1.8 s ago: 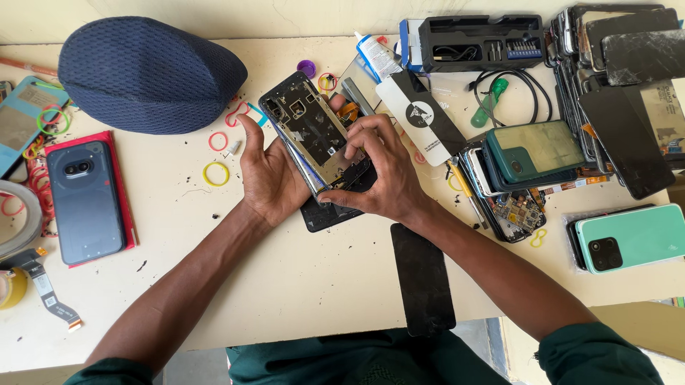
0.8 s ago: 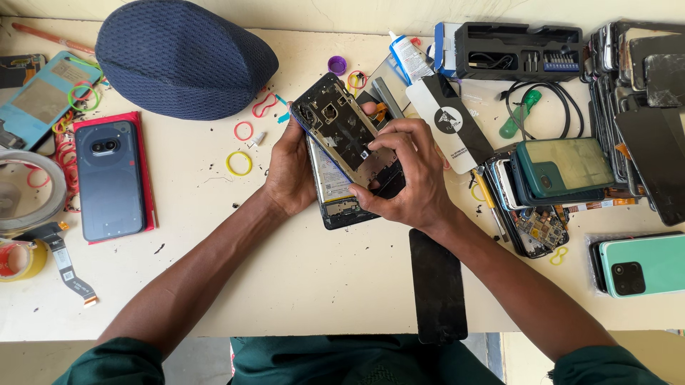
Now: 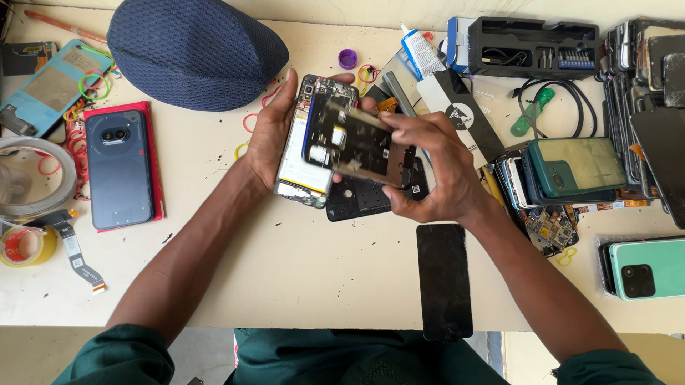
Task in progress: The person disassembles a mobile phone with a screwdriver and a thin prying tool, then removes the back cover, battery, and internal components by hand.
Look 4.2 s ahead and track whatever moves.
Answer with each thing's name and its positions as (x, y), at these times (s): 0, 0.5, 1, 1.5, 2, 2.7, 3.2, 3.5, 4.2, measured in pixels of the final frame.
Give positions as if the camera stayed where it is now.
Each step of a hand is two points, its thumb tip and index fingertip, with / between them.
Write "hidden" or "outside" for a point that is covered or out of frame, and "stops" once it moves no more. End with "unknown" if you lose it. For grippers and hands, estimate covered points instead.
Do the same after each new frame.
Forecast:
opened phone body with circuit board: (310, 141) (296, 132) (296, 132) (297, 132) (300, 133) (330, 154) (352, 166) stops
dark phone housing frame: (359, 142) (360, 176) (361, 190) (356, 191) (347, 195) (373, 192) stops
black phone back cover: (369, 197) (369, 197) (364, 214) (357, 211) hidden hidden hidden hidden hidden
silver phone battery: (302, 158) (290, 143) (291, 143) (292, 144) (295, 144) (328, 165) (351, 179) stops
left hand: (289, 72)/(352, 78) (273, 60)/(337, 75) (272, 60)/(339, 79) (275, 63)/(337, 82) (284, 68)/(340, 79) (305, 91)/(353, 86) (324, 107)/(370, 102) (328, 108)/(376, 106) (325, 105)/(370, 101)
right hand: (384, 185)/(400, 137) (407, 200)/(391, 152) (413, 212)/(386, 168) (391, 213)/(380, 177) (380, 215)/(374, 181) (376, 159)/(386, 149) (379, 154)/(381, 136) (373, 160)/(377, 142) (376, 164)/(380, 152)

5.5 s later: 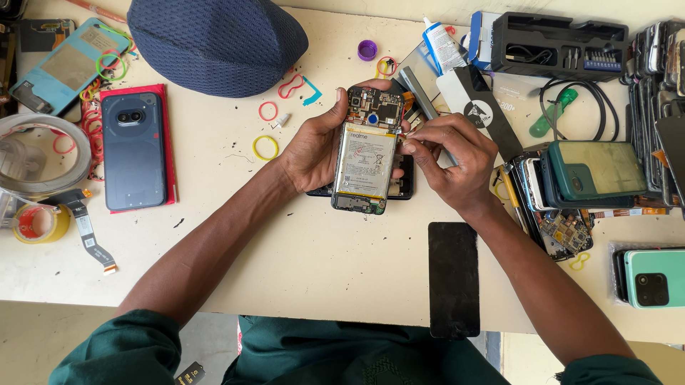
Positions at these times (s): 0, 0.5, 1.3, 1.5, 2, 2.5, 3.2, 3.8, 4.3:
opened phone body with circuit board: (367, 150) (366, 149) (365, 139) (367, 140) (360, 139) (361, 137) stops
thin flexible prying card with round logo: (478, 113) (478, 113) (474, 86) (479, 90) (491, 103) (491, 90) (452, 111) (433, 90) (439, 90)
silver phone battery: (366, 163) (363, 161) (366, 151) (368, 152) (361, 151) (363, 150) stops
left hand: (337, 88)/(385, 82) (340, 88)/(384, 83) (372, 141)/(388, 97) (372, 140)/(384, 98) (363, 151)/(380, 103) (369, 140)/(380, 104) (370, 159)/(383, 96) (373, 156)/(382, 96) (375, 156)/(384, 99)
right hand: (406, 143)/(413, 137) (399, 149)/(407, 144) (461, 108)/(478, 85) (479, 95)/(482, 98) (482, 105)/(516, 95) (454, 109)/(468, 84) (401, 146)/(417, 118) (398, 141)/(415, 109) (400, 141)/(417, 108)

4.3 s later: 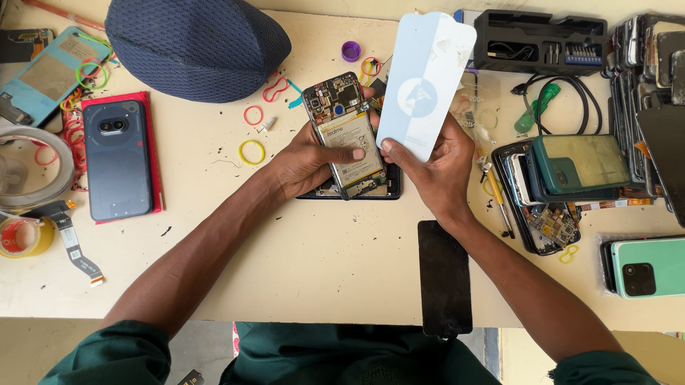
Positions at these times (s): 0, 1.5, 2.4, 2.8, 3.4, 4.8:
thin flexible prying card with round logo: (422, 91) (418, 100) (411, 108) (416, 109) (428, 98) (423, 94)
left hand: (362, 159)/(369, 101) (365, 162)/(368, 106) (369, 165)/(370, 95) (368, 164)/(367, 94) (367, 162)/(373, 97) (368, 158)/(375, 119)
right hand: (386, 143)/(401, 109) (384, 141)/(396, 116) (379, 144)/(390, 125) (380, 144)/(386, 126) (381, 144)/(383, 132) (380, 148)/(384, 142)

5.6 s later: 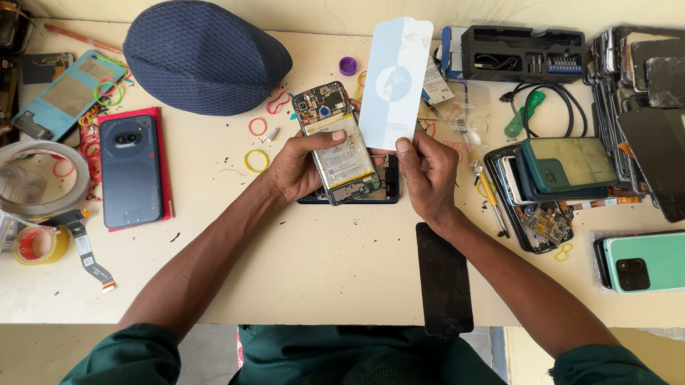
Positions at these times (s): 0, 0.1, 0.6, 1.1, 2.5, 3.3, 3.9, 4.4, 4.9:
opened phone body with circuit board: (336, 142) (336, 142) (339, 155) (339, 154) (342, 161) (338, 159) (336, 159) (337, 159) (334, 152)
thin flexible prying card with round logo: (394, 83) (394, 82) (394, 98) (392, 94) (401, 109) (411, 121) (410, 123) (413, 129) (427, 118)
silver phone battery: (340, 152) (341, 152) (342, 164) (343, 162) (344, 174) (339, 173) (338, 176) (339, 178) (336, 168)
left hand: (342, 136)/(360, 113) (338, 134)/(359, 112) (325, 142)/(378, 130) (326, 146)/(369, 128) (359, 159)/(367, 138) (353, 154)/(368, 138) (356, 172)/(370, 135) (359, 177)/(368, 143) (336, 119)/(364, 138)
right hand: (402, 141)/(400, 159) (407, 141)/(401, 158) (425, 141)/(411, 167) (427, 140)/(410, 166) (377, 169)/(376, 154) (372, 171)/(373, 153) (367, 175)/(370, 149) (367, 180)/(372, 144) (383, 155)/(387, 153)

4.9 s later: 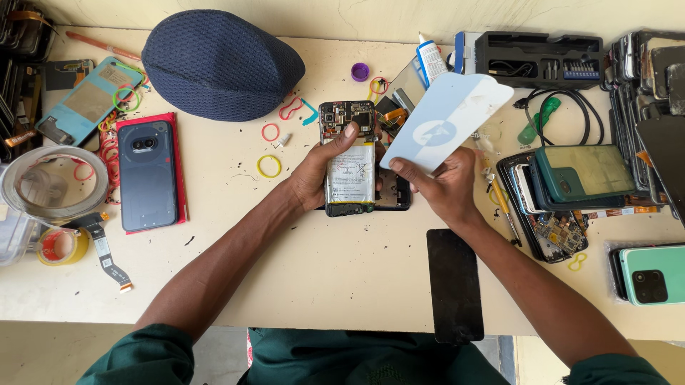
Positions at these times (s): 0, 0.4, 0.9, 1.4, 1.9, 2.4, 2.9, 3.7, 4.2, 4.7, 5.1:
thin flexible prying card with round logo: (442, 126) (430, 103) stops
silver phone battery: (350, 173) (344, 168) (350, 169) (354, 168) (362, 169) (362, 170) (358, 174) (356, 183) (354, 189) (339, 212) (371, 184)
left hand: (350, 126)/(378, 144) (326, 102)/(369, 129) (341, 117)/(373, 131) (354, 142)/(372, 132) (366, 155)/(375, 130) (365, 156)/(374, 132) (298, 103)/(370, 124) (295, 111)/(369, 132) (291, 117)/(369, 140) (282, 115)/(360, 138) (317, 107)/(365, 126)
right hand: (397, 161)/(400, 160) (423, 135)/(458, 84) (399, 160)/(405, 140) (371, 176)/(383, 148) (371, 174)/(386, 150) (369, 175)/(382, 158) (367, 177)/(374, 167) (366, 191)/(376, 182) (365, 199)/(375, 190) (348, 223)/(359, 216) (379, 198)/(373, 201)

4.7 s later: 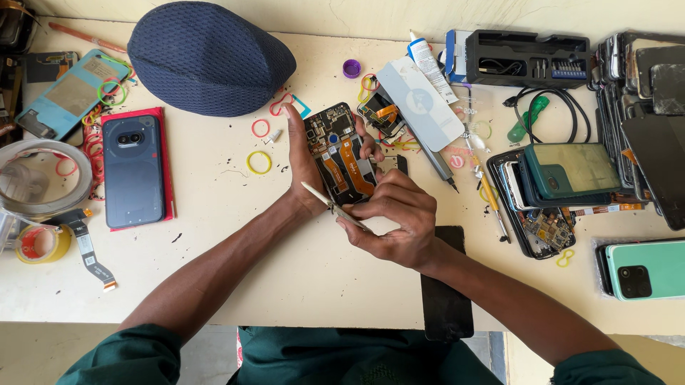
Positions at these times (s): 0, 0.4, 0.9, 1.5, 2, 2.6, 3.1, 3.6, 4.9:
opened phone body with circuit board: (341, 157) (339, 158) (355, 174) (350, 167) (360, 173) (345, 161) (327, 154) (350, 167) (384, 180)
silver phone battery: (336, 209) (368, 181) (394, 149) (390, 145) (394, 148) (420, 121) (392, 165) (393, 188) hidden
left hand: (279, 110)/(357, 135) (315, 103)/(362, 122) (373, 158)/(377, 142) (368, 144)/(373, 136) (378, 158)/(377, 142) (334, 108)/(376, 101) (291, 89)/(343, 91) (318, 100)/(375, 103) (349, 127)/(399, 141)
right hand: (345, 220)/(355, 213) (376, 196)/(370, 198) (377, 172)/(385, 161) (405, 143)/(403, 142) (409, 145)/(417, 142) (439, 126)/(434, 126) (407, 146)/(402, 141) (397, 159)/(393, 152) (376, 165)/(382, 155)

